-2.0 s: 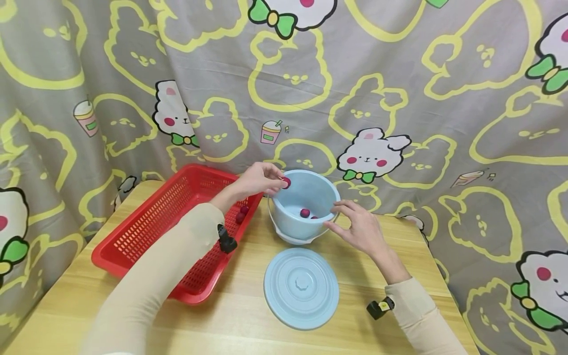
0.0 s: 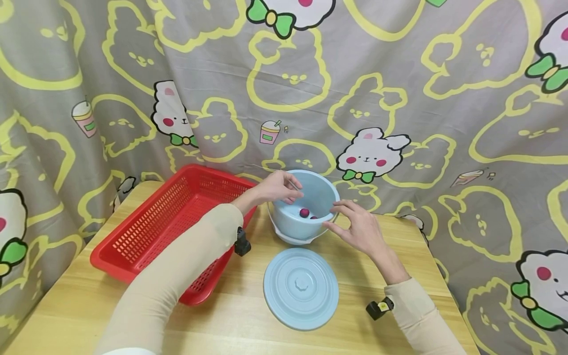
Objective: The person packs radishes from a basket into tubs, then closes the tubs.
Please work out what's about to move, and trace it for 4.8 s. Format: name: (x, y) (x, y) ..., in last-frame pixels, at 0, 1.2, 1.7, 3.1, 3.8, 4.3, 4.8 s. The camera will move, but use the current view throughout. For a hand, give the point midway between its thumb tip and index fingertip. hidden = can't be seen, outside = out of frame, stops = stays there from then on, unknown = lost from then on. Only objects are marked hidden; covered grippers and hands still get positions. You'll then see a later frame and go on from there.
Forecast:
left hand: (301, 194) (268, 185) (244, 181) (235, 208) (238, 216) stops

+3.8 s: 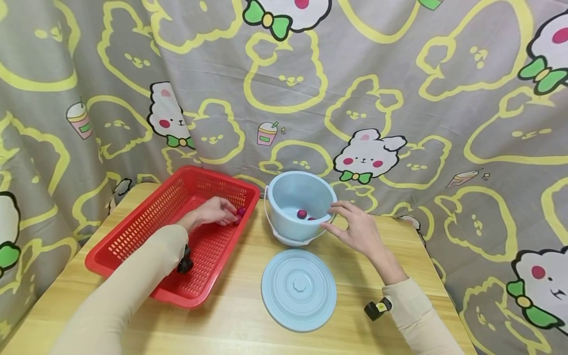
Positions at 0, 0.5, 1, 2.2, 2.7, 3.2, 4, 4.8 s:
small red radish: (236, 220) (237, 218) (237, 218) (229, 194) (229, 178) (246, 177) (279, 186) (296, 192)
left hand: (236, 217) (236, 219) (237, 220) (229, 195) (226, 178) (244, 178) (279, 186) (295, 192)

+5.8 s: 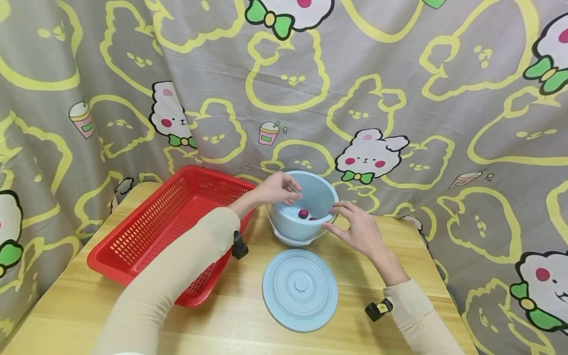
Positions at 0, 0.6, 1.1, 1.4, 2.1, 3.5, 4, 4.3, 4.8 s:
left hand: (301, 195) (285, 190) (265, 185) (251, 184) (236, 194) (238, 210) (241, 211) stops

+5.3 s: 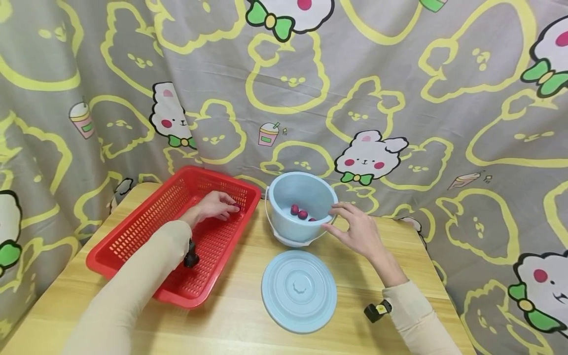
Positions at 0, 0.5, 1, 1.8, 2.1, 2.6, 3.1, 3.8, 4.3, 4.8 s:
small red radish: (237, 207) (232, 196) (238, 184) (270, 182) (280, 182) (294, 184) (305, 190) (308, 216) hidden hidden
left hand: (236, 209) (232, 197) (237, 186) (269, 182) (280, 182) (294, 186) (305, 193) (305, 194) (318, 197) (316, 211)

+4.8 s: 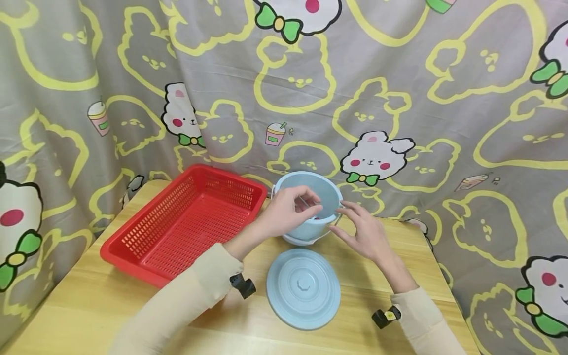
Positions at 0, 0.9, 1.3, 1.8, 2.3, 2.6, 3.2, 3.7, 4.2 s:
left hand: (320, 209) (300, 256) (292, 272) (280, 291) (278, 296) (279, 296) stops
right hand: (335, 221) (340, 252) (336, 268) (335, 281) (332, 290) (331, 294) (330, 295) stops

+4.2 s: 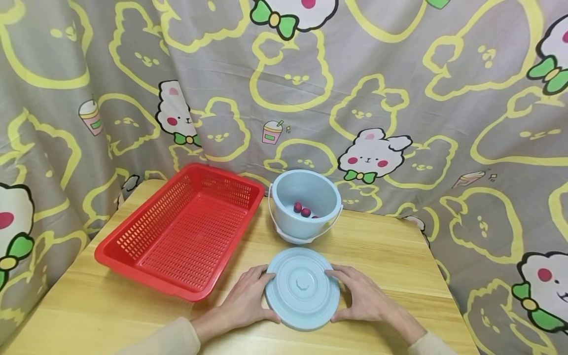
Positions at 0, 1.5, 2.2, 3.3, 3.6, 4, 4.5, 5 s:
round light blue lid: (303, 287) (309, 289) (311, 281) (311, 234) (311, 223) (311, 213) (310, 204) (306, 201)
left hand: (278, 300) (280, 302) (280, 294) (281, 242) (280, 230) (282, 218) (281, 210) (278, 208)
right hand: (328, 297) (340, 304) (345, 297) (344, 251) (344, 240) (343, 229) (339, 220) (334, 216)

